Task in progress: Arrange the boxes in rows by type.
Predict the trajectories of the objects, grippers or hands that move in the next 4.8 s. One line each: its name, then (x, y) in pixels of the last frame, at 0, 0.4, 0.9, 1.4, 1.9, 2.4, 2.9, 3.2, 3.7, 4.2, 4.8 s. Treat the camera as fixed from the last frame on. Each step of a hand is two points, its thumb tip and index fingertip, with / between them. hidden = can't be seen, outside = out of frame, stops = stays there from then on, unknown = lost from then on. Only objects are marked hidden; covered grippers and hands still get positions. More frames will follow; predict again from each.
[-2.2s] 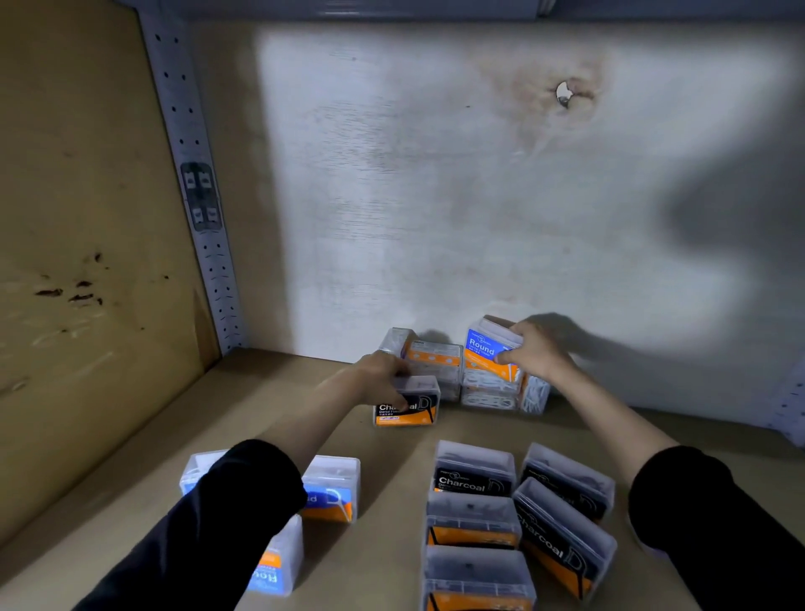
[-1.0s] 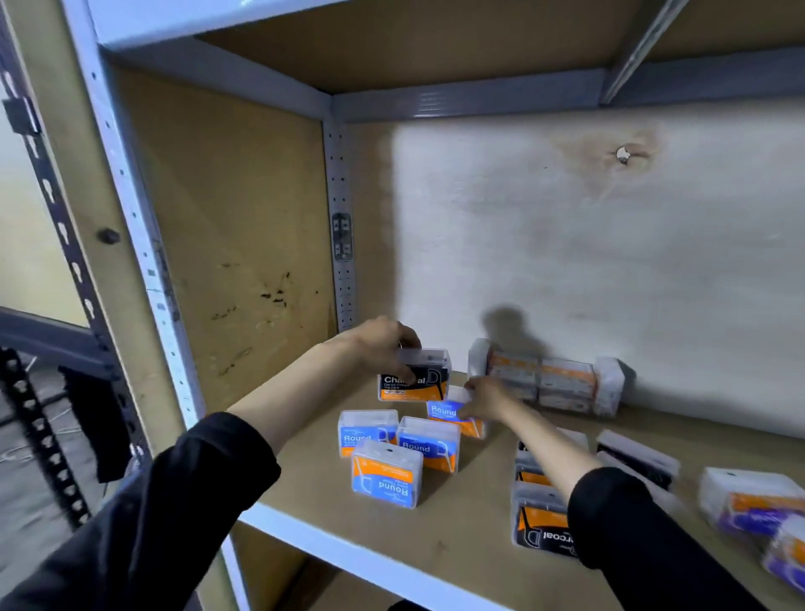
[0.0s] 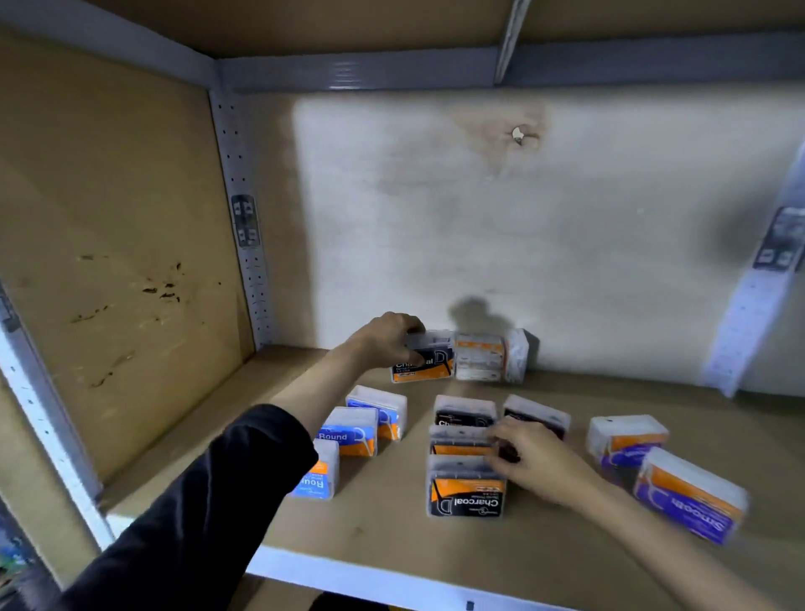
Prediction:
black Charcoal floss box: (423, 359) (460, 372) (467, 382) (478, 393) (472, 390) stops
purple Smooth floss box: (516, 355) (516, 355) (516, 355) (516, 355) (516, 355) (516, 355) (516, 355) (516, 352) (527, 356) (536, 360) (532, 375)
left hand: (422, 358)/(421, 332) (459, 370)/(455, 344) (465, 386)/(462, 357) (466, 394)/(471, 377) (467, 383)/(469, 372) (433, 353)/(440, 342) (436, 355)/(442, 328) (432, 360)/(438, 337) (431, 354)/(435, 338) (440, 346)/(440, 328) (443, 337)/(437, 321)
right hand: (481, 448)/(469, 429) (521, 538)/(501, 474) (515, 543)/(501, 481) (519, 542)/(502, 484) (513, 538)/(500, 482) (521, 411)/(510, 406) (505, 362)/(527, 355) (500, 366)/(527, 359) (524, 362)/(537, 359) (532, 356)/(539, 361) (539, 350)/(531, 346)

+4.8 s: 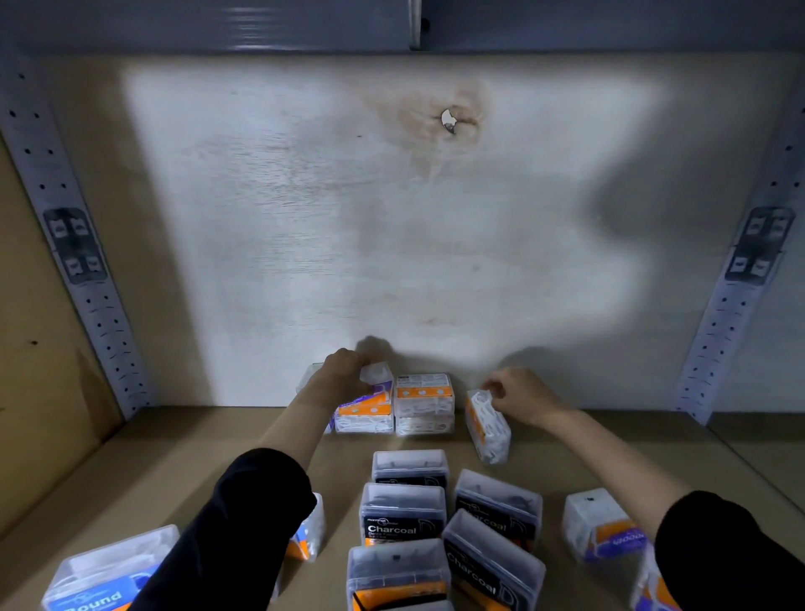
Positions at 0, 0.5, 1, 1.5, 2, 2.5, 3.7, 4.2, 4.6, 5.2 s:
purple Smooth floss box: (487, 426) (487, 428) (481, 423) (482, 424) (490, 422) (507, 399) outside outside outside outside
purple Smooth floss box: (366, 388) (366, 388) (363, 386) (363, 387) (365, 391) (354, 384) (557, 605) outside outside outside
left hand: (374, 385)/(367, 361) (375, 386)/(367, 360) (374, 386)/(369, 357) (370, 386)/(370, 355) (368, 391)/(375, 357) (366, 374)/(354, 372) (566, 587)/(574, 530) outside outside (566, 571)/(581, 548)
right hand: (494, 394)/(483, 386) (488, 402)/(465, 398) (476, 419)/(478, 400) (491, 415)/(476, 398) (491, 416)/(485, 392) (508, 399)/(509, 377) outside/(747, 574) outside outside (701, 564)/(687, 529)

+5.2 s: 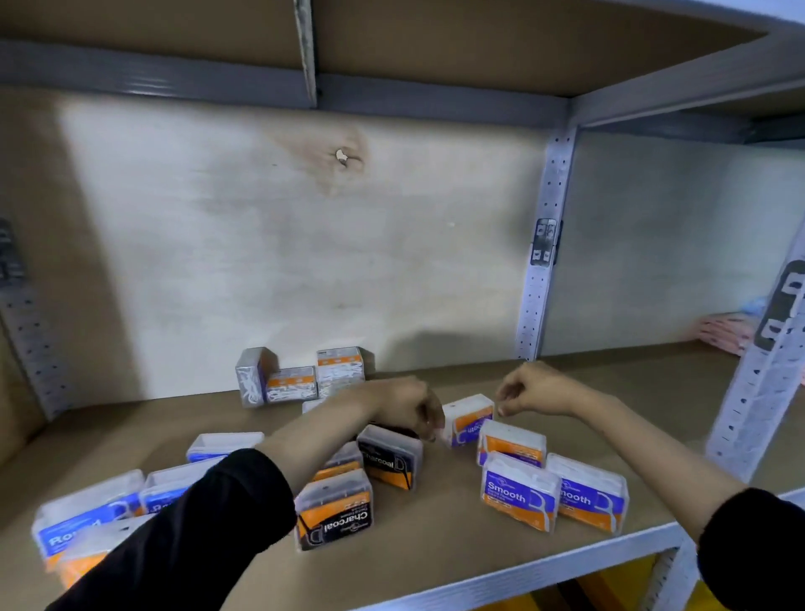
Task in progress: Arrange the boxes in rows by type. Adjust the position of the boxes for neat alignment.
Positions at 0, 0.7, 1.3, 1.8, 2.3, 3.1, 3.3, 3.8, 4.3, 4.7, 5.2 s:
purple Smooth floss box: (519, 491) (519, 491) (519, 491) (519, 491) (519, 491) (519, 491) (519, 491) (519, 491) (534, 500) (541, 512) (540, 510)
purple Smooth floss box: (253, 375) (253, 375) (254, 373) (240, 372) (267, 364) (307, 345) (374, 363) (463, 430) (472, 454) (478, 460) (479, 461)
purple Smooth floss box: (340, 362) (340, 362) (330, 363) (345, 359) (348, 357) (388, 337) (450, 348) (563, 401) (552, 423) (551, 422) (552, 409)
left hand: (429, 431)/(440, 422) (244, 381)/(254, 377) (269, 383)/(235, 368) (243, 374)/(231, 358) (275, 363)/(276, 340) (316, 346)/(320, 323) (373, 367)/(386, 344) (462, 427)/(486, 410) (475, 450)/(491, 425) (483, 452)/(499, 430) (454, 428)/(466, 415)
right hand: (496, 410)/(494, 399) (350, 374)/(348, 366) (339, 372)/(328, 349) (339, 357)/(340, 348) (341, 355)/(345, 350) (386, 333)/(394, 329) (446, 343)/(449, 333) (553, 398)/(558, 389) (545, 422)/(547, 408) (543, 420)/(546, 404) (514, 390)/(512, 378)

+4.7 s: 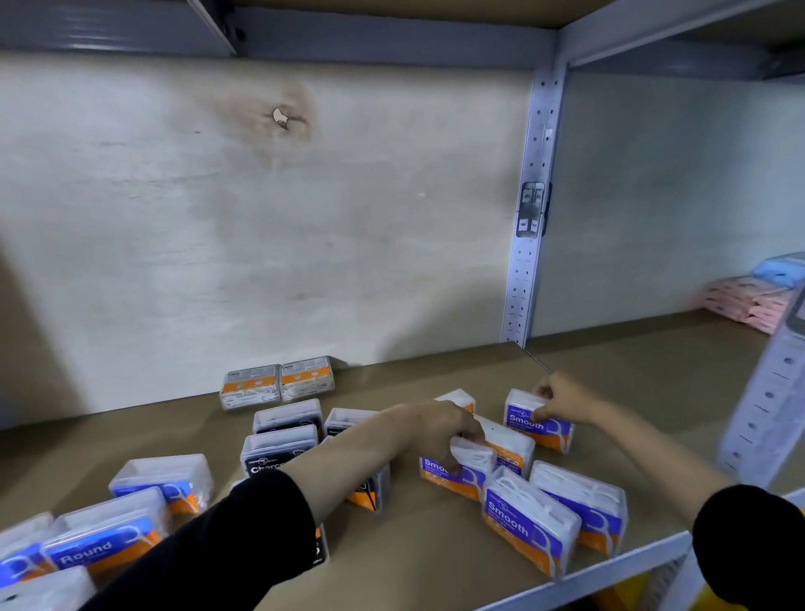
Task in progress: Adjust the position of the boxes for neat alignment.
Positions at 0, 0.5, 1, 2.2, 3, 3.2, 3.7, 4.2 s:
blue Round floss box: (250, 387) (250, 387) hidden (244, 384) (241, 387) (224, 384) (77, 429) (4, 508)
blue Round floss box: (307, 377) (307, 377) (307, 377) (311, 369) (308, 367) (295, 364) (195, 390) (145, 445)
left hand: (459, 463)/(479, 433) (424, 437)/(440, 419) (286, 378)/(301, 364) (233, 374)/(245, 366) (236, 391)/(239, 368) (219, 387)/(223, 364) (75, 437)/(84, 399) (9, 516)/(23, 477)
right hand: (530, 417)/(534, 397) (495, 387)/(494, 372) (369, 376)/(368, 362) (316, 359)/(321, 361) (313, 371)/(321, 355) (302, 369)/(310, 354) (215, 392)/(221, 370) (171, 453)/(173, 429)

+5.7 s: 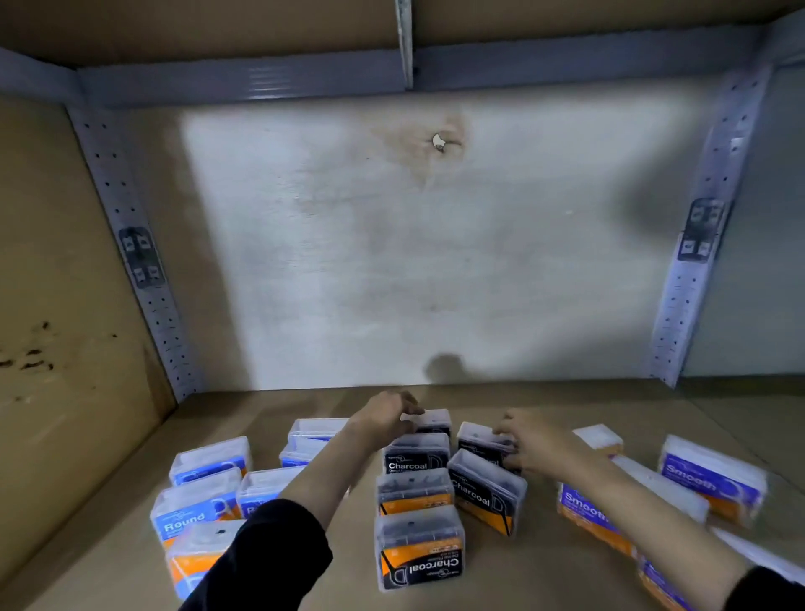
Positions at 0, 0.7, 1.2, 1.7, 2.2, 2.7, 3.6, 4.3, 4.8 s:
black Charcoal floss box: (425, 422) (398, 422) (402, 425) stops
black Charcoal floss box: (487, 442) (482, 429) (472, 433) (464, 433) (467, 426) stops
black Charcoal floss box: (416, 454) (416, 454) (416, 454) (416, 454) (423, 452) (419, 454) (408, 453) (403, 476) (403, 476)
black Charcoal floss box: (487, 491) (487, 491) (487, 491) (487, 491) (484, 492) (481, 473) (471, 459) stops
black Charcoal floss box: (414, 491) (414, 491) (414, 491) (414, 491) (414, 491) (414, 491) (414, 491) (414, 504) (418, 508)
black Charcoal floss box: (419, 548) (419, 548) (419, 548) (419, 548) (419, 548) (419, 548) (419, 548) (456, 544) (503, 552)
left hand: (414, 421)/(422, 407) (386, 412)/(398, 399) (385, 421)/(398, 413) (392, 428)/(402, 419) (415, 443)/(423, 437) (405, 449)/(420, 436) (397, 447)/(412, 435) (417, 479)/(424, 468) (442, 493)/(439, 468)
right hand: (504, 451)/(496, 428) (504, 417)/(492, 412) (488, 421)/(474, 406) (476, 426)/(466, 410) (470, 469)/(475, 455) (497, 464)/(471, 433) (484, 450)/(465, 429) (459, 541)/(439, 511) (476, 554)/(459, 494)

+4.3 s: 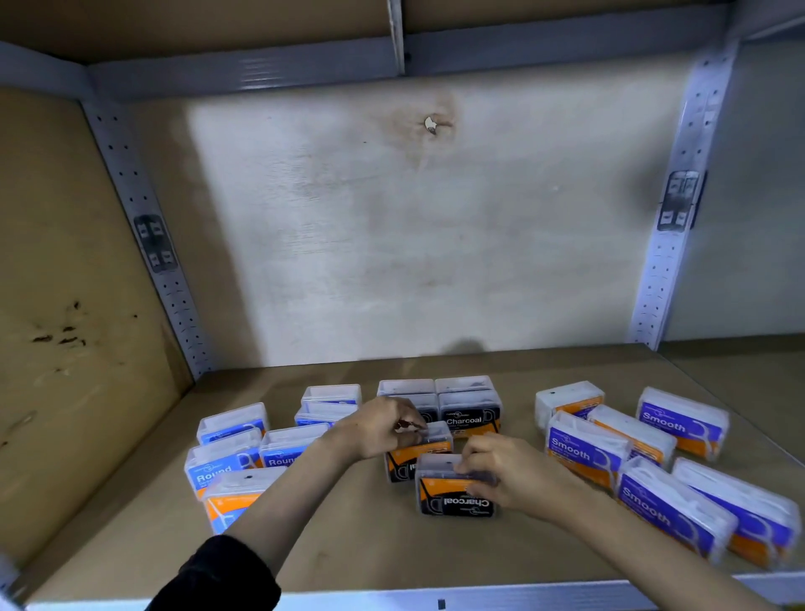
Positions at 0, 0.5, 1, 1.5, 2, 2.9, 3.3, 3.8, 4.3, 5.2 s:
black Charcoal floss box: (418, 452) (421, 456) (424, 456) (418, 440) (413, 459) (410, 442) (414, 436) stops
black Charcoal floss box: (455, 486) (497, 492) (506, 490) (489, 453) (486, 452) (478, 440) (474, 434) stops
left hand: (420, 430)/(426, 423) (442, 442)/(439, 423) (440, 438)/(441, 409) (412, 452)/(394, 426) (402, 498)/(386, 453) (396, 445)/(404, 410) (401, 435)/(408, 403) (405, 441)/(405, 407) (376, 407)/(368, 397) (377, 402)/(386, 385)
right hand: (457, 475)/(439, 454) (472, 487)/(456, 441) (478, 486)/(465, 443) (497, 457)/(512, 435) (496, 492)/(520, 467) (496, 437)/(482, 410) (490, 427)/(477, 402) (484, 429)/(477, 406) (506, 386)/(498, 388) (495, 383)/(475, 387)

